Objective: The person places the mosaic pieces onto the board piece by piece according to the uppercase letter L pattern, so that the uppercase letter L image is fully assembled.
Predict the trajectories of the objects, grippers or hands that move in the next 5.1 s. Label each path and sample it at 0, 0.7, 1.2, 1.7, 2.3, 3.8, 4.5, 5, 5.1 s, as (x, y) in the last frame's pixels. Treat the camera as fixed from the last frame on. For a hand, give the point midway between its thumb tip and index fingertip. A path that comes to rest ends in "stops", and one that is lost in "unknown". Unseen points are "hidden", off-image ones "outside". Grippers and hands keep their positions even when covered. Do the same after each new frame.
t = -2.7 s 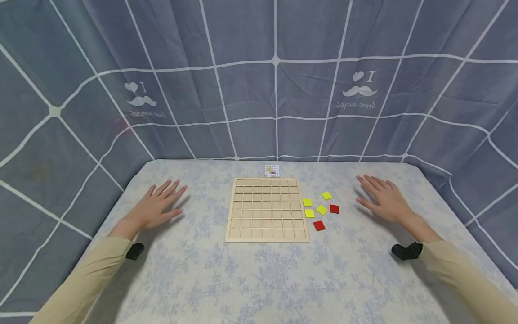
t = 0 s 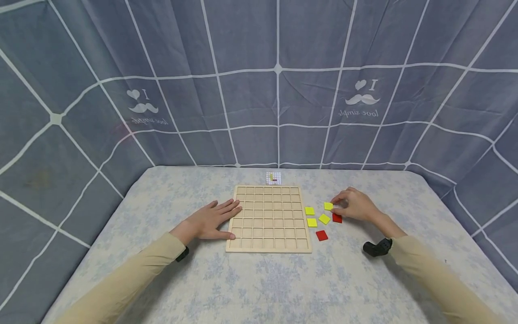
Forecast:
yellow square tile: (329, 206) (308, 198) (283, 196) (264, 195) (260, 197) stops
right hand: (329, 209) (309, 201) (283, 198) (265, 197) (259, 198) (272, 192) (306, 197) (311, 213) (311, 213)

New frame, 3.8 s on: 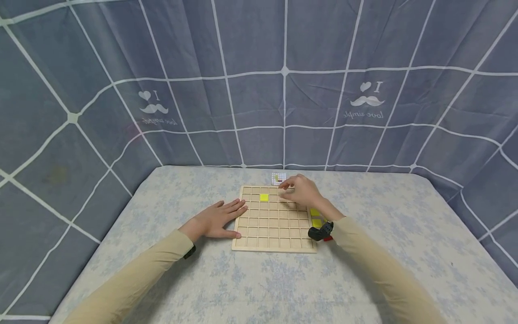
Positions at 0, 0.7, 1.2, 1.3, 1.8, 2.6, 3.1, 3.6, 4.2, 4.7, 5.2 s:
yellow square tile: (315, 212) (315, 212) (315, 212) (315, 212) (315, 211) (304, 203) (279, 202) (265, 204) stops
right hand: (277, 192) (311, 197) (316, 213) (316, 214) (316, 214) (304, 206) (280, 205) (265, 205) (264, 206) (264, 206) (277, 199)

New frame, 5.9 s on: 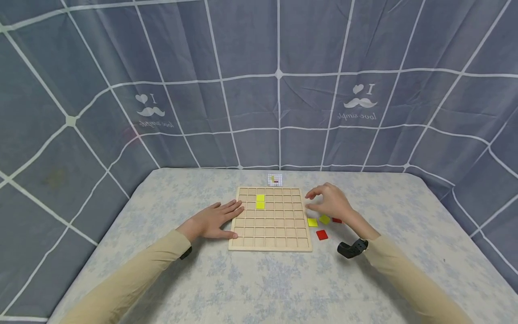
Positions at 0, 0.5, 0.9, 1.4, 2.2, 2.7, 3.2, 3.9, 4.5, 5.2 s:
yellow square tile: (312, 222) (312, 222) (312, 222) (313, 222) (293, 209) (271, 207) (261, 212) stops
right hand: (304, 203) (314, 218) (312, 224) (312, 224) (292, 212) (270, 210) (260, 214) (260, 214) (287, 203) (321, 212)

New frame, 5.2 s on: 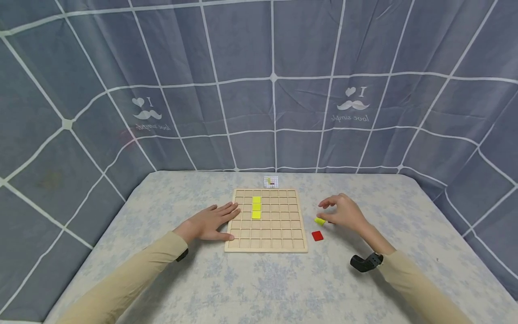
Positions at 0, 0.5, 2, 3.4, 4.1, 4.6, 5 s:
yellow square tile: (321, 221) (320, 220) (290, 215) (254, 222) stops
right hand: (316, 212) (321, 223) (290, 218) (255, 224) (262, 219) (268, 218) (287, 216)

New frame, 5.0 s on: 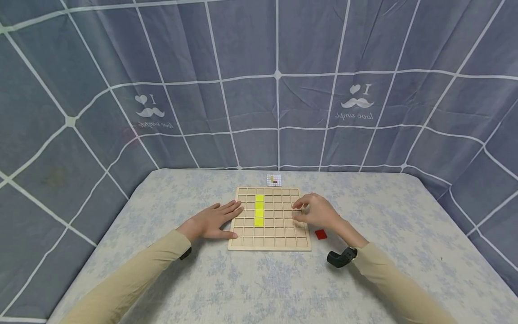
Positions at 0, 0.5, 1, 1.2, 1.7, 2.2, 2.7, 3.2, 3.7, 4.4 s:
red square tile: (321, 234) (321, 234) (321, 234) (321, 234) (314, 224) (292, 215) (272, 219) stops
right hand: (291, 214) (315, 224) (322, 236) (323, 237) (317, 226) (294, 218) (272, 222) (271, 224) (276, 219) (321, 213)

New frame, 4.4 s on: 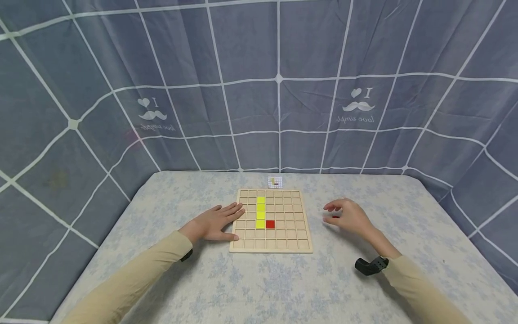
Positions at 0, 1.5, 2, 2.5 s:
red square tile: (336, 218) (332, 219) (313, 216) (289, 221)
right hand: (322, 215) (332, 222) (312, 220) (288, 223)

